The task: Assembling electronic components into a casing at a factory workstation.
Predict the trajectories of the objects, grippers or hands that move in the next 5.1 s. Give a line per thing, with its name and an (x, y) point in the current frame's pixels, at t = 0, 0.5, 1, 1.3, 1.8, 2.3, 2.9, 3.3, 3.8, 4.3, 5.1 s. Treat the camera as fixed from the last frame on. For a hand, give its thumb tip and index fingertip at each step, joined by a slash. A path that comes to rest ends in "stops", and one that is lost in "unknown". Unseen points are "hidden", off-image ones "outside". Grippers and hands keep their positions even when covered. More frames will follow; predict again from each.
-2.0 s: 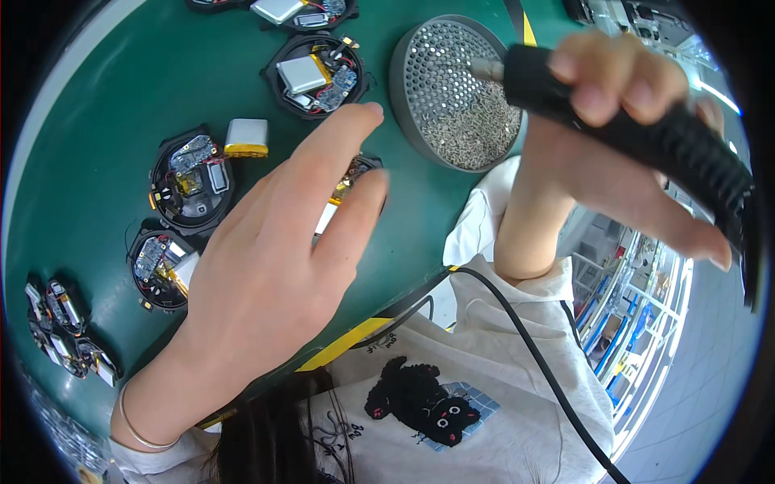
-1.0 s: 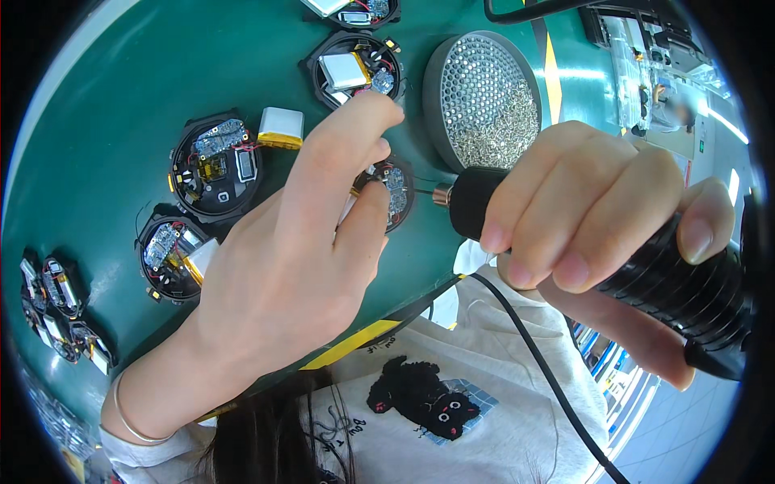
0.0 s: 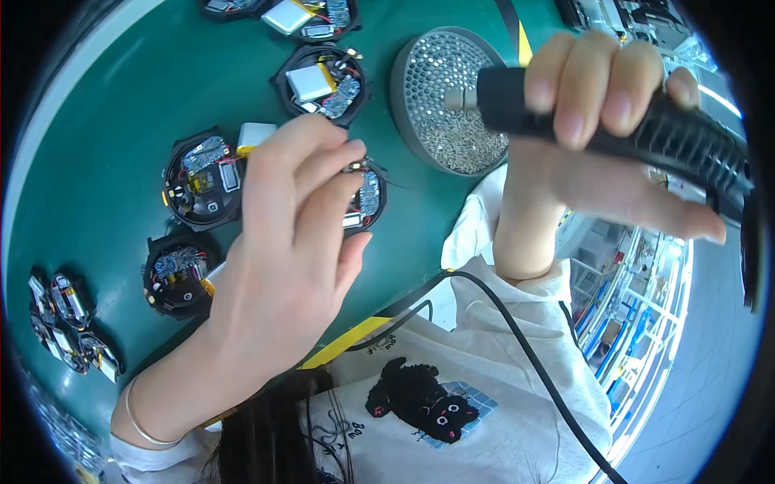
black electric screwdriver: (612, 121) (589, 89) (589, 176) (572, 199) (553, 229) (587, 147) (615, 135) (574, 173) (563, 155) (556, 168) (563, 170)
round black casing with electronics: (357, 196) (346, 198) (367, 196) (368, 195) (370, 190) (264, 136) (141, 87) stops
round black casing with electronics: (203, 179) (203, 179) (203, 179) (203, 179) (203, 179) (203, 179) (265, 177) (341, 221) (349, 216) (356, 211) (363, 212)
left hand: (346, 241)/(358, 184) (337, 236)/(357, 186) (355, 246)/(366, 189) (354, 246)/(363, 189) (344, 240)/(354, 185) (355, 228)/(369, 176) (233, 185)/(245, 142) (323, 194)/(329, 179) (323, 248)/(340, 199) (314, 245)/(328, 204) (322, 250)/(340, 201)
right hand: (701, 266)/(700, 115) (694, 204)/(660, 40) (692, 326)/(706, 146) (656, 364)/(705, 181) (626, 399)/(700, 200) (692, 283)/(667, 103) (709, 249)/(683, 112) (678, 303)/(671, 138) (685, 294)/(661, 114) (673, 287)/(631, 111) (665, 289)/(638, 122)

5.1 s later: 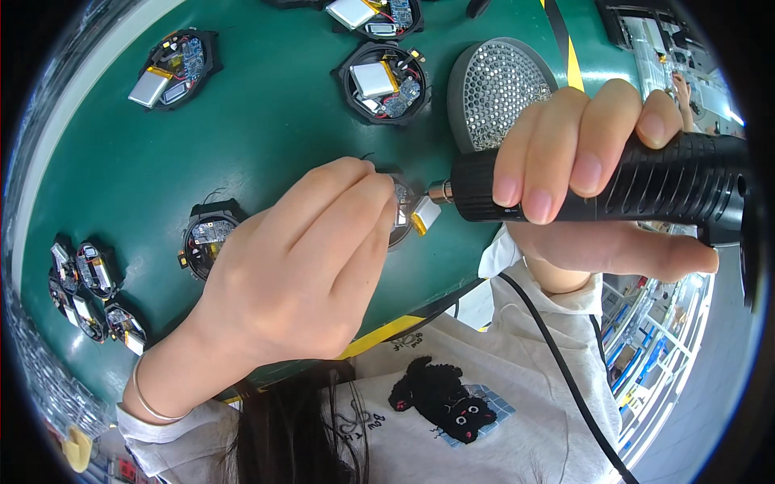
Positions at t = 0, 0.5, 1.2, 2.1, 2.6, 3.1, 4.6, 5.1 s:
black electric screwdriver: (596, 181) (604, 184) (657, 130) (638, 114) (636, 166) (626, 228) (636, 210) (617, 244)
round black casing with electronics: (395, 208) (406, 200) (392, 208) (399, 202) (404, 198) (421, 187) (390, 181) (390, 181)
left hand: (352, 242)/(375, 195) (357, 247)/(385, 193) (358, 257)/(386, 200) unknown
right hand: (683, 309)/(669, 139) (683, 318)/(685, 147) (733, 264)/(726, 141) unknown

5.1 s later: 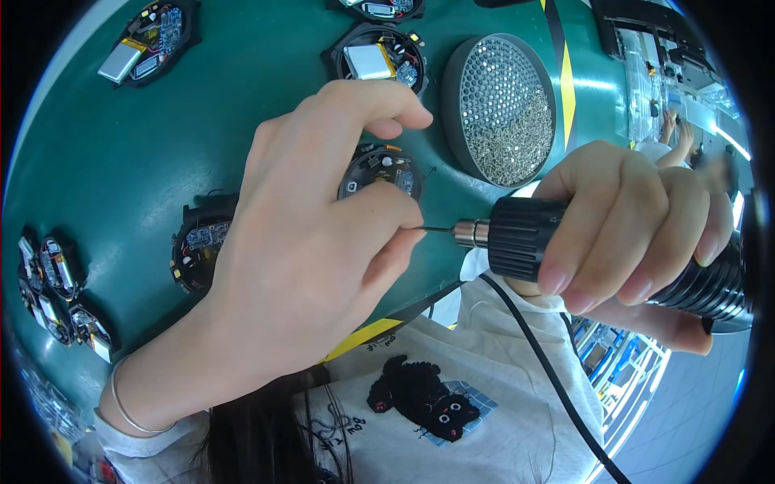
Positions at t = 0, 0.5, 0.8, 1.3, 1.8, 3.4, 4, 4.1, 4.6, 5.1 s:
black electric screwdriver: (612, 252) (604, 267) (597, 265) (571, 313) (646, 175) (599, 241) (625, 201) (627, 199) (599, 219) (606, 209)
round black casing with electronics: (380, 177) (400, 191) (397, 188) (394, 188) (383, 201) (415, 183) (375, 167) (367, 164) (368, 176) (382, 199)
left hand: (384, 232)/(397, 215) (342, 232)/(355, 196) (350, 237)/(360, 197) (341, 240)/(365, 194) (343, 246)/(379, 196) (371, 230)/(404, 170) (358, 245)/(352, 183) (361, 232)/(356, 173) (336, 217)/(340, 180) (350, 221)/(369, 171)
right hand: (697, 359)/(703, 258) (637, 413)/(694, 290) (629, 420)/(696, 299) (590, 462)/(637, 375) (695, 335)/(727, 190) (640, 409)/(714, 272) (689, 350)/(697, 222) (707, 317)/(697, 218) (652, 375)/(697, 227) (676, 373)/(696, 229)

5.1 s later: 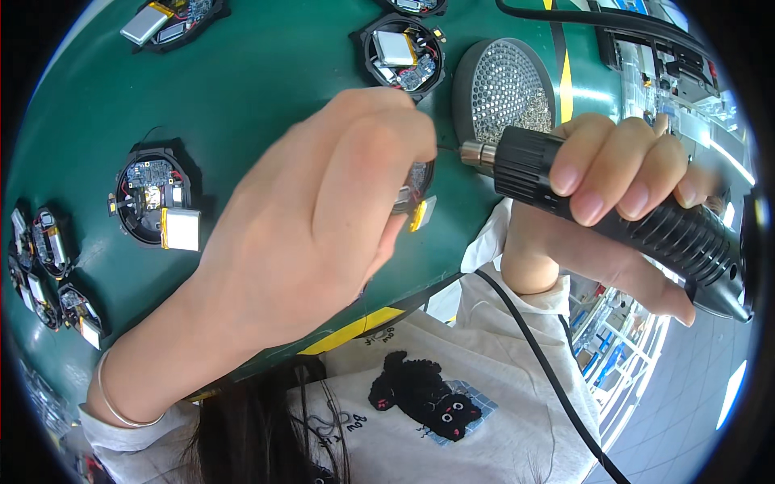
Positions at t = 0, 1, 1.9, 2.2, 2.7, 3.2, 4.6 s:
black electric screwdriver: (615, 200) (564, 313) (580, 317) (626, 244) (624, 221) (609, 246) (633, 216)
round black casing with electronics: (414, 181) (421, 199) (422, 171) (423, 162) (400, 145) stops
left hand: (376, 204)/(411, 151) (406, 210)/(440, 133) (444, 181)/(461, 98) (370, 190)/(425, 139) (391, 210)/(415, 182) (393, 222)/(414, 191) (357, 232)/(411, 147)
right hand: (678, 348)/(691, 211) (613, 436)/(659, 340) (636, 404)/(660, 325) (675, 368)/(682, 287) (699, 292)/(680, 227) (692, 341)/(692, 251) (680, 341)/(707, 228)

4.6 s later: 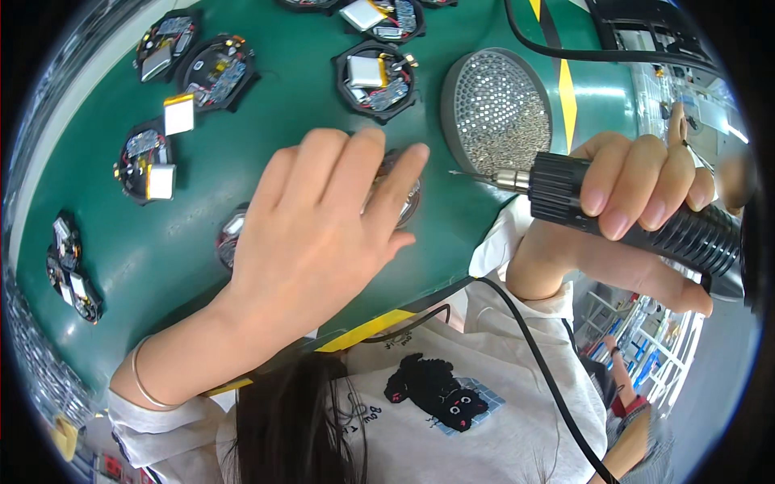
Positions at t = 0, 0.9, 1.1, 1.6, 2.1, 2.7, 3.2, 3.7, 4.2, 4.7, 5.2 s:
black electric screwdriver: (630, 212) (599, 223) (590, 221) (580, 252) (615, 194) (626, 144) (617, 157) (614, 217) (577, 251) (600, 195) (623, 218)
round black casing with electronics: (397, 189) (401, 186) (401, 186) (403, 179) (405, 173) (407, 175) (409, 182) (413, 177) (413, 182) (426, 174) (425, 166)
left hand: (371, 242)/(413, 162) (373, 236)/(402, 178) (373, 237)/(395, 177) (385, 242)/(401, 178) (384, 226)/(419, 178) (379, 213)/(407, 175) (379, 220)/(408, 175) (381, 217)/(405, 167) (384, 220)/(408, 172) (409, 215)/(433, 174) (418, 215)/(430, 197)
right hand: (691, 344)/(705, 214) (661, 379)/(695, 217) (661, 381)/(682, 223) (622, 416)/(670, 279) (693, 330)/(686, 178) (694, 290)/(674, 109) (684, 300)/(663, 123) (691, 360)/(698, 211) (623, 390)/(643, 248) (679, 327)/(672, 164) (724, 303)/(694, 205)

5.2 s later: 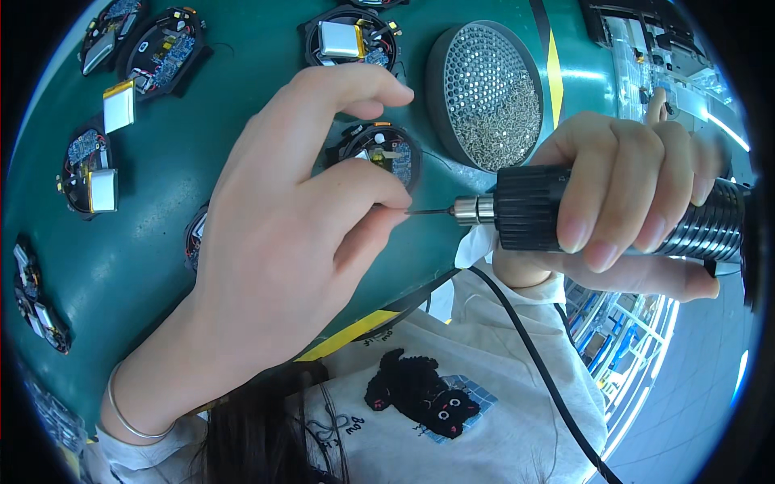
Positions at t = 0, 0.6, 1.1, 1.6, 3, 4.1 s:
black electric screwdriver: (612, 212) (608, 222) (601, 250) (601, 237) hidden (623, 140)
round black casing with electronics: (378, 160) (378, 160) (378, 160) (398, 173) (376, 166) (253, 85)
round black casing with electronics: (197, 237) (197, 237) (197, 237) (197, 237) (197, 237) (362, 181)
left hand: (373, 217)/(385, 198) (372, 239)/(368, 216) (382, 253)/(384, 228) (386, 225)/(401, 173) (362, 208)/(382, 163) (351, 221)/(345, 163)
right hand: (718, 304)/(696, 206) (722, 300)/(705, 203) (695, 341)/(697, 238) (647, 393)/(695, 268) unknown

